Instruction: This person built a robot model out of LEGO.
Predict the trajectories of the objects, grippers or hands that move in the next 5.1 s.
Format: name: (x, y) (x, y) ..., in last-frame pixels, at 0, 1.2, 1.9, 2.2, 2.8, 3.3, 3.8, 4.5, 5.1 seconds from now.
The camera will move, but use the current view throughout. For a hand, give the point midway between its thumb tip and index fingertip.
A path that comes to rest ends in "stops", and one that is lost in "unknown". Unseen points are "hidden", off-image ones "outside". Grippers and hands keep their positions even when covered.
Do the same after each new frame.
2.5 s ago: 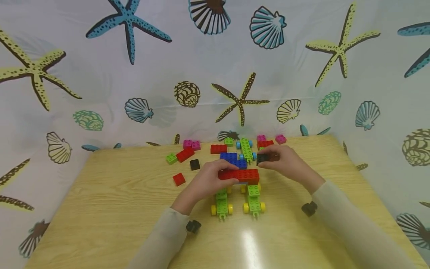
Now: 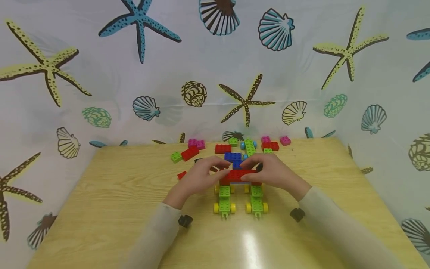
black square LEGO brick: (197, 161) (200, 163) (199, 163) (199, 163) (203, 163) (213, 166) (219, 170) stops
left hand: (217, 165) (190, 159) (190, 161) (190, 160) (193, 160) (202, 164) (207, 166) (208, 168) (213, 169)

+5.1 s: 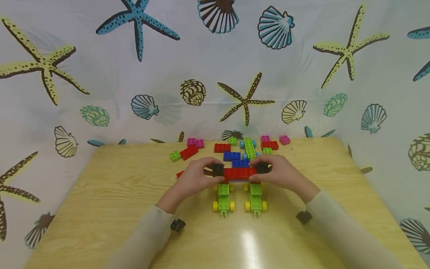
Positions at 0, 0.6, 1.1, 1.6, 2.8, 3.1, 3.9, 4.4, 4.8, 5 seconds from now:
lime green square LEGO brick: (175, 155) (175, 155) (175, 155) (175, 155) (175, 154) (176, 152) (224, 160) (235, 170) stops
left hand: (212, 168) (212, 171) (210, 168) (166, 149) (168, 153) (168, 152) (210, 159) (220, 167) stops

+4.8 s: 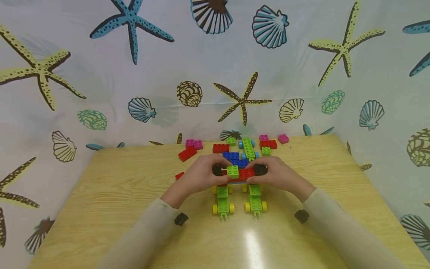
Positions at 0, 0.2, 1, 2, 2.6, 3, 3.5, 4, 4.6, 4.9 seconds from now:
right hand: (232, 171) (232, 171) (232, 171) (233, 171) (244, 153) (248, 149) (248, 150) (249, 154) stops

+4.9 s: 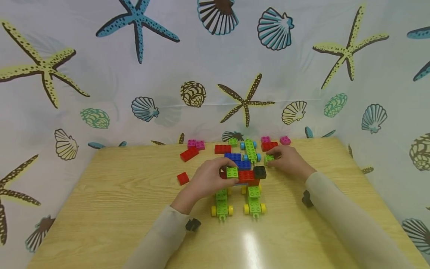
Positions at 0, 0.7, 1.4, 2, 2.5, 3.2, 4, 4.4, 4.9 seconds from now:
lime green square LEGO brick: (269, 158) (260, 152) (244, 169) stops
right hand: (250, 156) (241, 150) (228, 165) (226, 170) stops

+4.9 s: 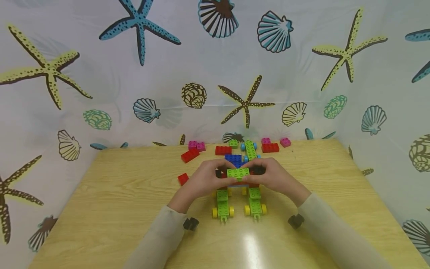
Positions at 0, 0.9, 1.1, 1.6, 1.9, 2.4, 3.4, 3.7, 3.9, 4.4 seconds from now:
red and green LEGO robot body with yellow wheels: (239, 191) (239, 192) (239, 191) (222, 192) (208, 190) (203, 189) stops
black square LEGO brick: (259, 170) (259, 170) (260, 170) (243, 172) (229, 170) (222, 169) stops
black square LEGO brick: (219, 173) (216, 176) (216, 176) (198, 176) (184, 176) (178, 174) stops
lime green square LEGO brick: (232, 173) (233, 175) (233, 175) (214, 174) (200, 174) (194, 173) stops
lime green square LEGO brick: (244, 173) (244, 174) (243, 174) (225, 173) (210, 172) (205, 171) stops
blue rectangular LEGO brick: hidden (240, 166) (240, 166) (240, 166) (240, 166) (242, 168) (243, 170) (243, 166) (241, 162) (229, 155)
left hand: (223, 171) (208, 174) (207, 175) (192, 174) (180, 173) (174, 172) stops
right hand: (228, 170) (229, 170) (229, 170) (235, 158) (234, 160) (233, 164) (233, 167) (234, 164) (233, 160) (223, 153)

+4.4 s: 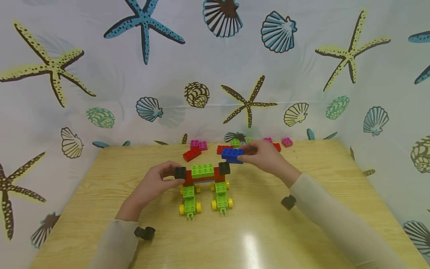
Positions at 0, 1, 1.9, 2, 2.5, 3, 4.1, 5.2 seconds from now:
red and green LEGO robot body with yellow wheels: (204, 188) (204, 188) (204, 188) (204, 188) (204, 188) (204, 188) (194, 187) (194, 187)
black square LEGO brick: (224, 168) hidden hidden hidden hidden hidden (213, 166) (212, 165)
black square LEGO brick: (180, 173) (180, 172) (180, 172) (180, 171) (180, 173) (180, 172) (170, 171) (169, 171)
lime green square LEGO brick: (197, 171) (197, 171) (197, 171) (197, 171) (197, 171) (197, 171) (187, 174) (186, 174)
lime green square LEGO brick: (208, 170) (208, 170) (208, 170) (208, 170) (208, 170) (208, 170) (197, 173) (197, 172)
blue rectangular LEGO brick: (232, 154) (203, 165) (202, 166) (202, 166) (202, 167) (202, 167) (191, 165) (190, 164)
left hand: (177, 171) (176, 168) (176, 168) (176, 168) (176, 169) (176, 169) (166, 167) (165, 167)
right hand: (225, 152) (199, 161) (191, 163) (191, 163) (192, 165) (193, 164) (216, 142) (222, 153)

